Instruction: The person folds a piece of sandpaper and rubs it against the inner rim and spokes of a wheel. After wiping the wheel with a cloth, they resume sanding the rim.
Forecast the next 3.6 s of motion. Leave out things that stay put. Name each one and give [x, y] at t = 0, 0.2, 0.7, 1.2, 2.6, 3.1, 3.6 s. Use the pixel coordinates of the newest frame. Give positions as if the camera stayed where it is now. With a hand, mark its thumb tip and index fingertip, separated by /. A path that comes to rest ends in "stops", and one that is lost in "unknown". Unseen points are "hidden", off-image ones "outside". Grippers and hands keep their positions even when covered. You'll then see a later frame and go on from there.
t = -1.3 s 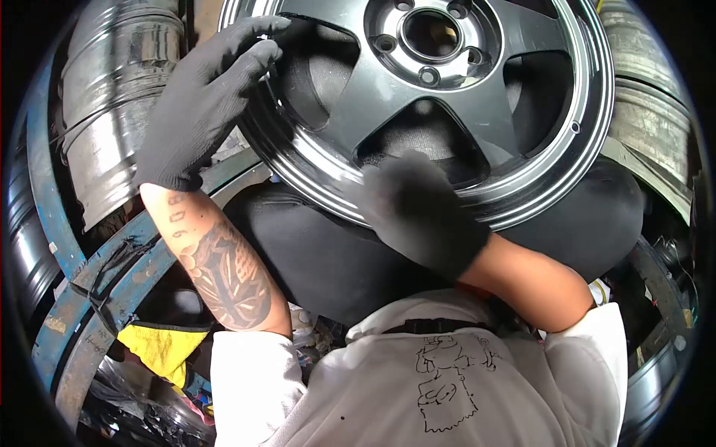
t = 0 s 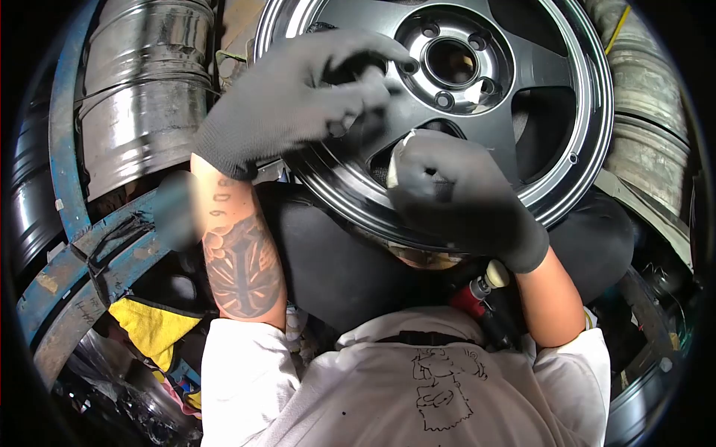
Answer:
dark grey five-spoke alloy wheel: [445, 74] [443, 74] [428, 71] [442, 72] [444, 75] [453, 75] [450, 68]
small folded piece of sandpaper: [396, 163] [375, 192] [370, 181] [364, 189] [376, 159] [411, 109] [451, 118]
left hand: [383, 95]/[397, 62] [320, 62]/[326, 37] [323, 71]/[328, 43] [328, 67]/[335, 46] [305, 66]/[311, 46] [336, 176]/[342, 69] [324, 165]/[331, 66]
right hand: [397, 199]/[404, 187] [390, 209]/[395, 198] [373, 212]/[375, 197] [383, 204]/[379, 203] [396, 183]/[397, 168] [444, 151]/[428, 123] [481, 165]/[472, 140]

